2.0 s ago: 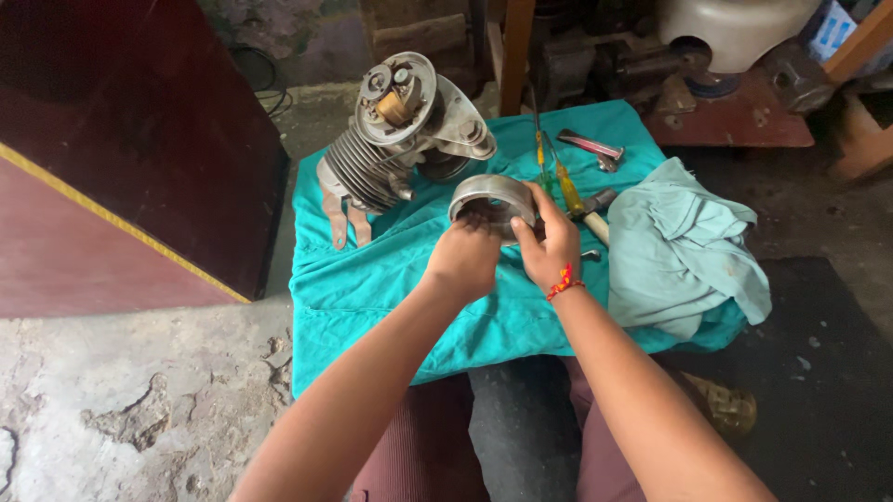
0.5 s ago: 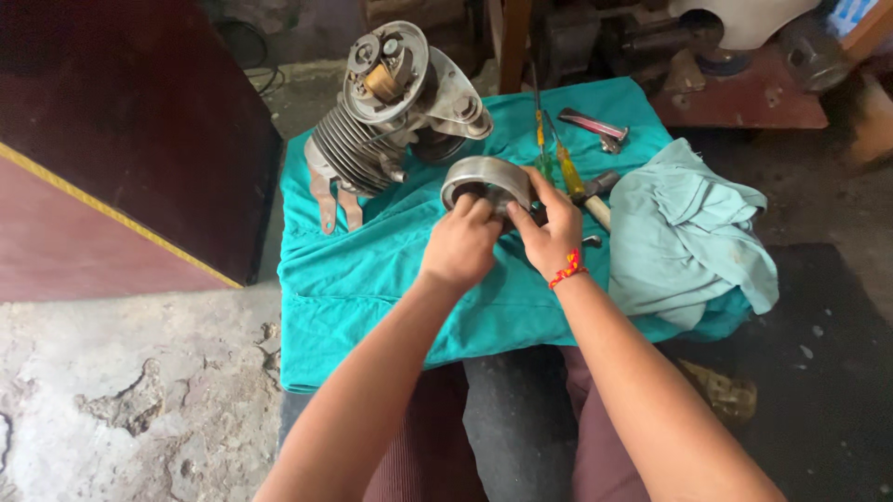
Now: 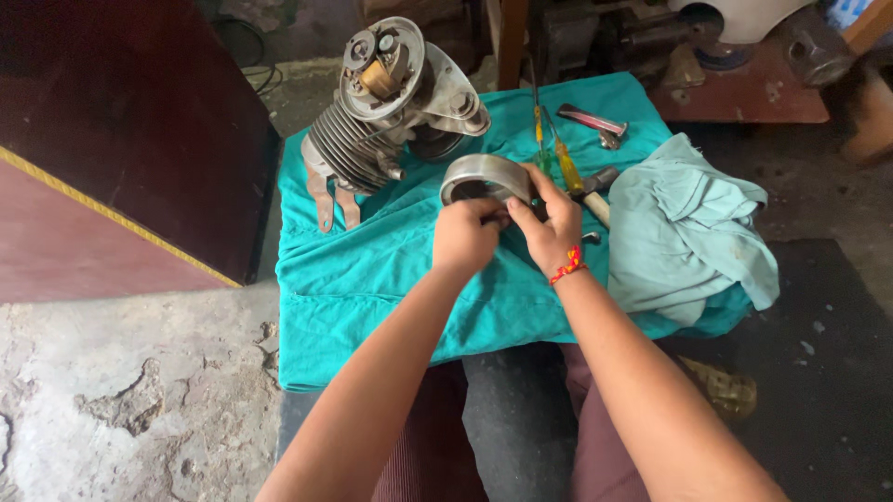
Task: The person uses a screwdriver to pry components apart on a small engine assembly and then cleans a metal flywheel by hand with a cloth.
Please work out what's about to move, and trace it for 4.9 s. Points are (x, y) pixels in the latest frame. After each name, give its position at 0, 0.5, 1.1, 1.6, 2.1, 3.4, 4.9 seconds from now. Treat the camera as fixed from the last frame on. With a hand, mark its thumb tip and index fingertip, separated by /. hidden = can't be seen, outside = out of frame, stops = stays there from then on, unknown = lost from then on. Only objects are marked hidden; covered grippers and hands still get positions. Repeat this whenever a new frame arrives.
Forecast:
brown sandpaper piece: (494, 215) (499, 208) (484, 191) (479, 190) (485, 201) (462, 187) (465, 208)
left hand: (499, 219)/(504, 210) (504, 215)/(507, 213) (500, 222)/(501, 224) (488, 231)/(488, 234) (488, 228)/(499, 230) (478, 221)/(469, 214) (453, 202)/(458, 197)

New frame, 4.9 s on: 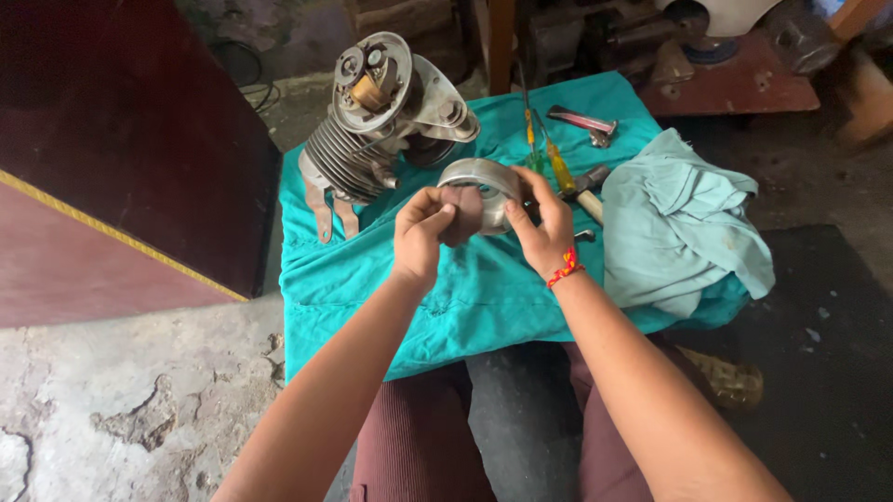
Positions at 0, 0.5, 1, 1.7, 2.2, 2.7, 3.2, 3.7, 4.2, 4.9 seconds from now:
round metal flywheel: (483, 191) (483, 193) (510, 202) (498, 166) (490, 190) (474, 213) (469, 215) (500, 211) (475, 218) (483, 221)
brown sandpaper piece: (462, 212) (499, 212) (538, 191) (533, 196) (565, 178) (553, 177) (505, 189) (522, 186) (485, 188) hidden
left hand: (450, 206)/(455, 201) (489, 215)/(491, 206) (518, 201)/(525, 185) (483, 226)/(496, 183) (464, 219)/(476, 202) (476, 188)/(465, 200) (464, 154)/(454, 203) (496, 155)/(486, 193) (479, 141)/(485, 193) (485, 140)/(484, 184)
right hand: (506, 202)/(515, 169) (516, 211)/(531, 206) (516, 212)/(531, 187) (521, 208)/(530, 209) (557, 187)/(560, 180) (545, 184)/(552, 180) (506, 207)/(508, 189) (527, 195)/(523, 182) (481, 245)/(482, 174) (506, 253)/(496, 162)

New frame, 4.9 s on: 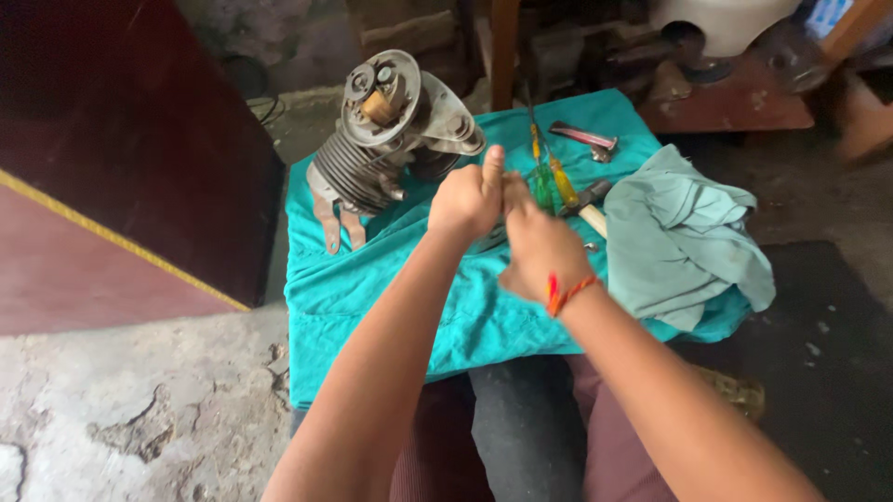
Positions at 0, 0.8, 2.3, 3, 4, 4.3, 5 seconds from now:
round metal flywheel: (493, 231) hidden (493, 210) (507, 201) (506, 203) (499, 199) (513, 213)
brown sandpaper piece: hidden hidden (507, 196) (527, 191) (528, 186) hidden hidden
left hand: (497, 152)/(493, 195) (512, 159)/(503, 205) (516, 225)/(511, 198) (523, 221)/(519, 187) (525, 213)/(514, 192) (533, 211)/(516, 194) (533, 225)/(523, 200)
right hand: (517, 264)/(507, 173) (526, 243)/(519, 161) (514, 186)/(509, 181) (521, 189)/(523, 189) (506, 181)/(514, 174) (503, 168)/(501, 157) (503, 181)/(514, 158)

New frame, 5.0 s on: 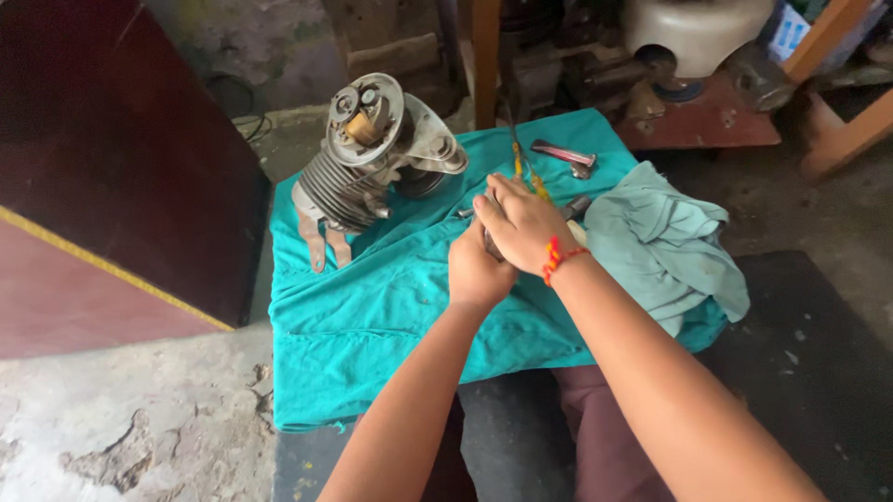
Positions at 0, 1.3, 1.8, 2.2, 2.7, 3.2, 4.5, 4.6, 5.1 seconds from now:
round metal flywheel: (493, 230) hidden (477, 230) (489, 220) (477, 216) (490, 240) (496, 241) (492, 238) (489, 235)
left hand: (512, 241)/(502, 218) (500, 233)/(491, 222) (507, 235)/(496, 220) (505, 232)/(494, 216) (495, 229)/(488, 222) (513, 252)/(498, 235) (511, 263)/(501, 238) (511, 251)/(500, 231) (506, 257)/(496, 228)
right hand: (481, 200)/(492, 177) (451, 203)/(469, 183) (458, 189)/(466, 205) (501, 231)/(499, 196) (471, 221)/(483, 182) (442, 180)/(476, 180) (455, 200)/(491, 216) (451, 215)/(490, 199) (444, 170)/(479, 198)

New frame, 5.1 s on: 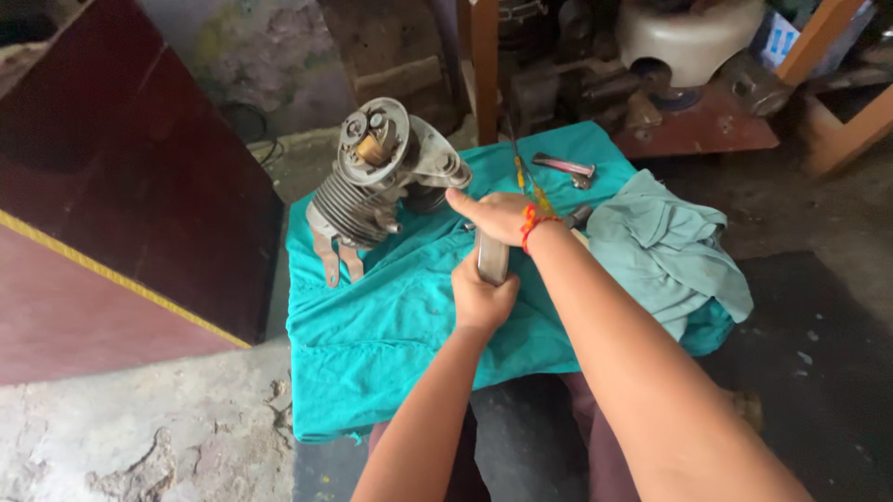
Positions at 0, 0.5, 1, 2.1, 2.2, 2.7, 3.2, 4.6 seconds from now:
round metal flywheel: (493, 251) (478, 222) (483, 242) (478, 233) (476, 234) (467, 237) hidden (472, 228)
left hand: (510, 273)/(500, 244) (489, 228)/(493, 221) (505, 268)/(494, 246) (501, 235)/(496, 227) (501, 229)/(499, 221) (510, 270)/(496, 251) (505, 249)/(485, 223) (506, 246)/(489, 225)
right hand: (447, 191)/(482, 216) (433, 283)/(484, 211) (450, 194)/(480, 226) (448, 259)/(470, 215) (445, 277)/(475, 221) (438, 259)/(469, 199) (426, 281)/(464, 208) (431, 309)/(474, 225)

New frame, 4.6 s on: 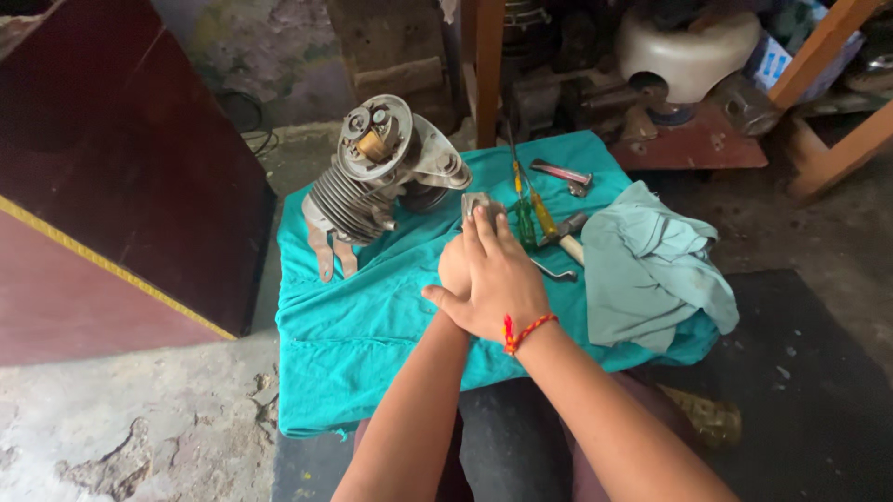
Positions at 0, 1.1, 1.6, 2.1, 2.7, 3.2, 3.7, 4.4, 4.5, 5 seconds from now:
round metal flywheel: (472, 216) (473, 214) hidden hidden (492, 266) (497, 267) (498, 268) (466, 233) hidden hidden
left hand: (505, 235)/(488, 213) (511, 240)/(488, 233) (486, 241)/(489, 231) (504, 264)/(497, 244) (512, 279)/(494, 264) (515, 291)/(503, 270) (513, 290)/(504, 273) (509, 237)/(484, 229) (508, 242)/(494, 211) (502, 249)/(503, 229)
right hand: (428, 294)/(475, 211) (455, 198)/(476, 178) (441, 242)/(473, 189) (434, 243)/(473, 203) (437, 238)/(477, 228) (431, 231)/(480, 226) (440, 227)/(485, 217) (429, 253)/(458, 186) (432, 255)/(472, 182) (435, 267)/(474, 189)

